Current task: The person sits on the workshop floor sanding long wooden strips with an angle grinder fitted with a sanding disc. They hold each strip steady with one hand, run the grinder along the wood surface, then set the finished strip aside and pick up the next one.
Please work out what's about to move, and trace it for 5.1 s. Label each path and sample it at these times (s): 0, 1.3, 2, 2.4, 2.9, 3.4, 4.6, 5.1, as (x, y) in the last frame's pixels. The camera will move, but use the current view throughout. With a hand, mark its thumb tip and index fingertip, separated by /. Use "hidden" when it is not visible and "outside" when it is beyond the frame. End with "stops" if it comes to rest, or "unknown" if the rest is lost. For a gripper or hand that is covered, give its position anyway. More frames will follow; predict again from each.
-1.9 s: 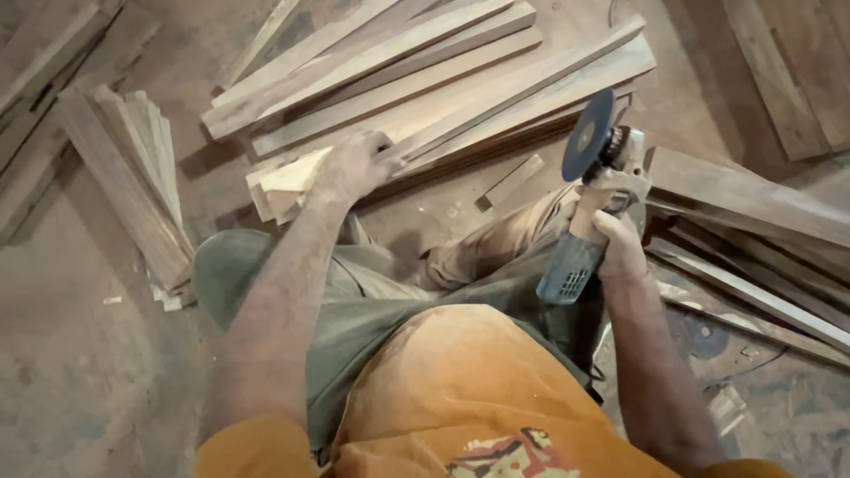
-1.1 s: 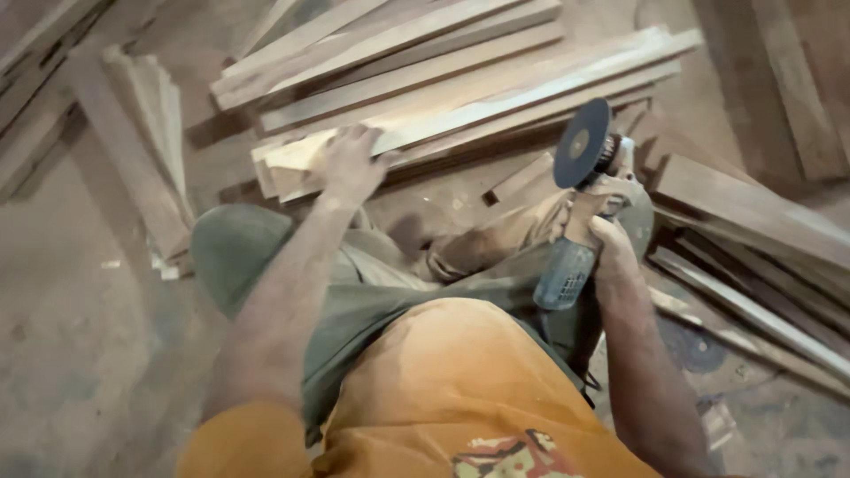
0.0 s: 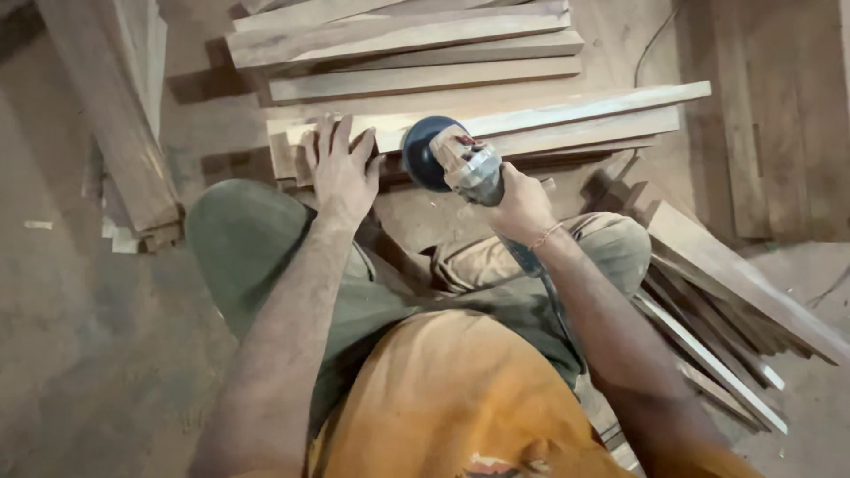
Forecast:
angle grinder: (475, 179) (472, 156) (495, 156) (558, 164) (489, 171) (532, 174) (589, 180) (509, 181)
pale tapered wooden strip: (538, 117) (532, 118) (536, 119) (538, 119) (540, 119) (543, 119) (545, 121) (516, 123)
left hand: (381, 159)/(374, 131) (380, 161)/(384, 117) (392, 150)/(384, 120) (391, 152)/(384, 122) (386, 157)/(381, 125) (387, 158)/(380, 128) (387, 163)/(379, 137) (333, 175)/(330, 153)
right hand: (470, 205)/(494, 175) (461, 187)/(480, 149) (483, 185)/(502, 147) (537, 182)/(558, 154) (475, 196)/(499, 163) (517, 199)/(541, 167) (570, 200)/(587, 178) (495, 203)/(524, 177)

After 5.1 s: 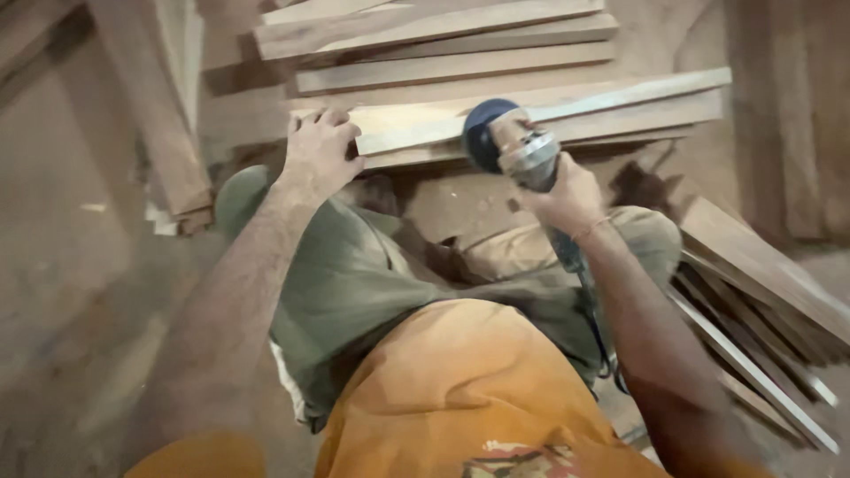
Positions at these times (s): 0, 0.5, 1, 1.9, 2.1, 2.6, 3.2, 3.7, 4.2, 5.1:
angle grinder: (534, 170) (560, 164) (650, 155) (605, 162) (644, 156) (537, 168) (685, 156) (589, 156) (706, 145) (672, 156)
pale tapered wooden strip: (542, 110) (526, 119) (529, 115) (490, 124) (491, 122) (474, 126) stops
left hand: (358, 162)/(355, 141) (344, 173)/(344, 147) (367, 167)/(357, 126) (325, 163)/(322, 138) (326, 163)/(323, 134) (409, 151)/(399, 126) (403, 154)/(392, 131) (441, 150)/(428, 125) stops
right hand: (518, 193)/(549, 166) (548, 186)/(574, 155) (623, 167)/(644, 152) (587, 186)/(612, 155) (618, 174)/(638, 158) (527, 194)/(555, 164) (659, 174)/(678, 156) (591, 182)/(608, 152) (681, 163)/(697, 146) (650, 182)/(674, 149)

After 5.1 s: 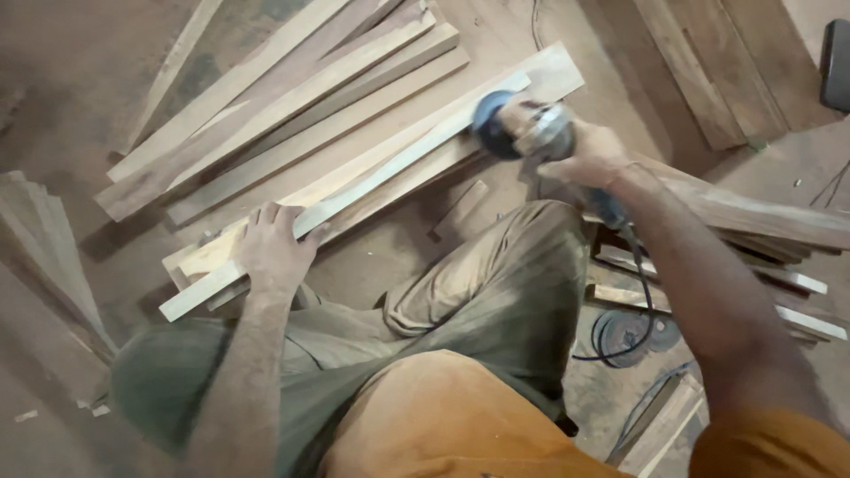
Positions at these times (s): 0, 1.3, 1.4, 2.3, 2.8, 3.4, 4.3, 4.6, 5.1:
angle grinder: (551, 139) (574, 126) (584, 136) (539, 236) (513, 232) (525, 225) (522, 241) (530, 219) (540, 215)
pale tapered wooden strip: (348, 197) (345, 192) (348, 191) (332, 157) (258, 76) (663, 288) (651, 293) stops
left hand: (325, 229)/(302, 213) (323, 226)/(300, 210) (323, 225)/(299, 211) (215, 260)/(181, 248) (254, 318)/(236, 286) (582, 351)/(590, 317) (307, 288)/(295, 286) (141, 250)/(135, 247) (83, 172)/(77, 175)
right hand: (540, 173)/(553, 130) (556, 155)/(578, 124) (568, 165)/(578, 140) (557, 227)/(527, 217) (520, 222)/(500, 219) (519, 233)/(506, 235) (521, 235)/(501, 242) (541, 219)/(505, 214) (548, 211)/(522, 203)

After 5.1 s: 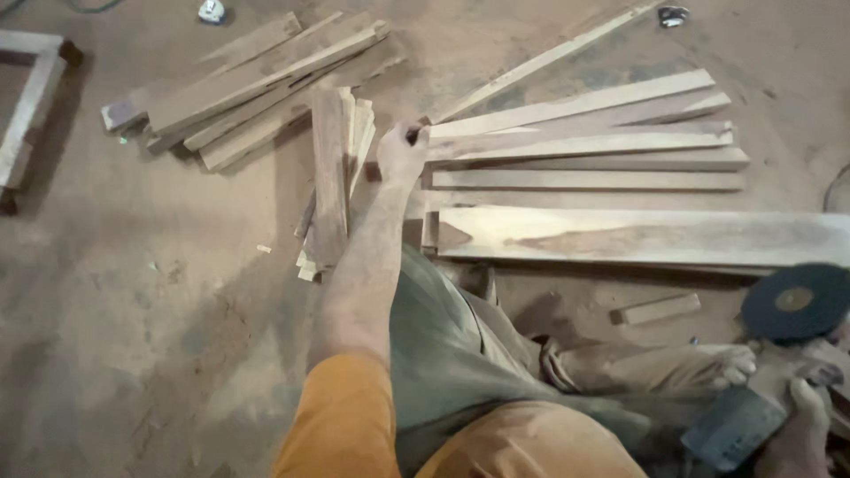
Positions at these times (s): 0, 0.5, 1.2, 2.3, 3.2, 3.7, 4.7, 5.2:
angle grinder: (774, 372) (794, 355) (748, 376) (777, 383) (682, 306) (636, 300) (645, 290) (652, 291)
tapered wooden strip with dark streak: (545, 60) (548, 60) (553, 66) (671, 240) (733, 236) (730, 239) (736, 235) (739, 236)
left hand: (427, 128)/(419, 128) (440, 109)/(434, 106) (493, 109)/(486, 131) (519, 256)/(520, 238) (544, 257)/(541, 235) stops
right hand: (792, 372)/(753, 348) (799, 362)/(760, 341) (774, 378)/(731, 357) (803, 399)/(751, 355) (664, 324)/(679, 297) (625, 323)/(650, 290) (626, 312)/(655, 279) (632, 311)/(662, 277)

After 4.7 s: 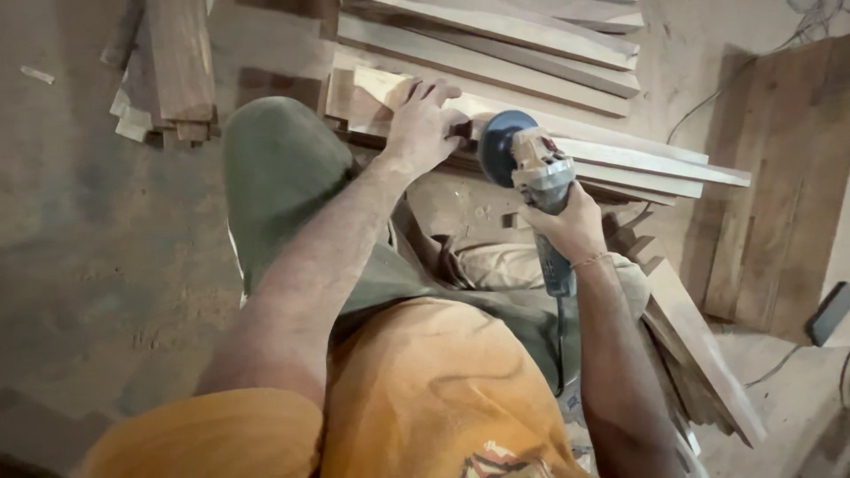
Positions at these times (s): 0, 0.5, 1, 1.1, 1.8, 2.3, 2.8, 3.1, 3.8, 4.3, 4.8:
angle grinder: (543, 193) (548, 195) (563, 199) (550, 192) (550, 184) (595, 206) (544, 198) (576, 212) (564, 211) (563, 212) (629, 225)
tapered wooden strip with dark streak: (608, 154) (608, 155) (608, 156) (610, 157) (609, 159) (610, 158) (610, 157) (614, 158) (605, 158) (590, 156) (592, 154)
left hand: (456, 144)/(464, 125) (460, 147)/(466, 124) (462, 148)/(464, 125) (458, 146)/(465, 124) (460, 147)/(466, 124) (462, 149)/(465, 126) (457, 143)/(463, 127) (461, 152)/(466, 130) (452, 156)/(453, 127) (427, 153)/(432, 129) (433, 155)/(436, 126)
right hand: (525, 212)/(552, 184) (529, 212)/(557, 183) (543, 214)/(569, 192) (532, 209)/(558, 184) (529, 203)/(559, 174) (573, 216)/(595, 201) (527, 214)/(554, 181) (557, 226)/(582, 204) (547, 227)/(569, 206) (547, 229)/(572, 198) (609, 229)/(618, 218)

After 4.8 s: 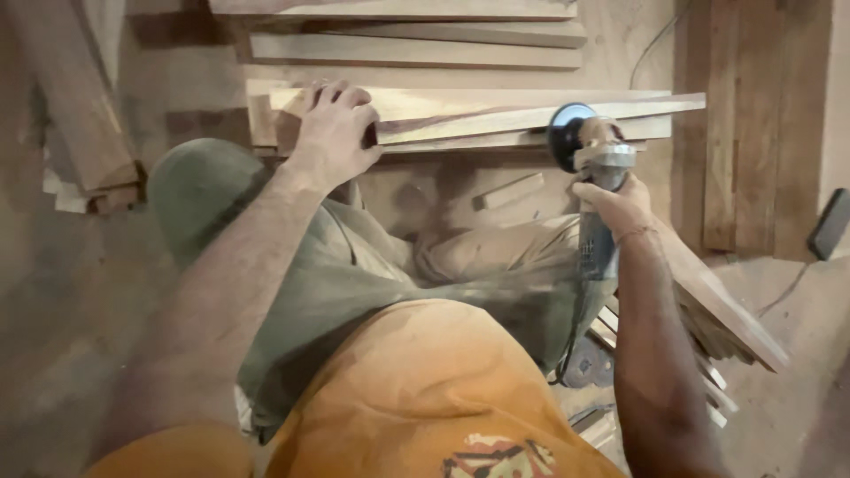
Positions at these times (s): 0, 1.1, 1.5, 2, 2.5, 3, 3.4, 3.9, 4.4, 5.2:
angle grinder: (598, 179) (585, 189) (510, 180) (544, 181) (592, 179) (477, 170) (562, 173) (576, 170) (578, 162) (556, 164)
tapered wooden strip with dark streak: (538, 117) (480, 121) (504, 121) (495, 127) (456, 119) (410, 121) stops
left hand: (379, 154)/(374, 124) (298, 147)/(294, 118) (355, 145)/(347, 112) (344, 148)/(338, 118) (290, 140)/(276, 99) (351, 139)/(343, 110) (349, 142)/(342, 113) stops
right hand: (577, 187)/(586, 174) (568, 199)/(581, 186) (499, 200)/(518, 176) (534, 199)/(555, 167) (573, 188)/(583, 173) (465, 192)/(497, 165) (549, 194)/(571, 163) (554, 183)/(568, 162) (559, 183)/(583, 158) (551, 190)/(574, 162)

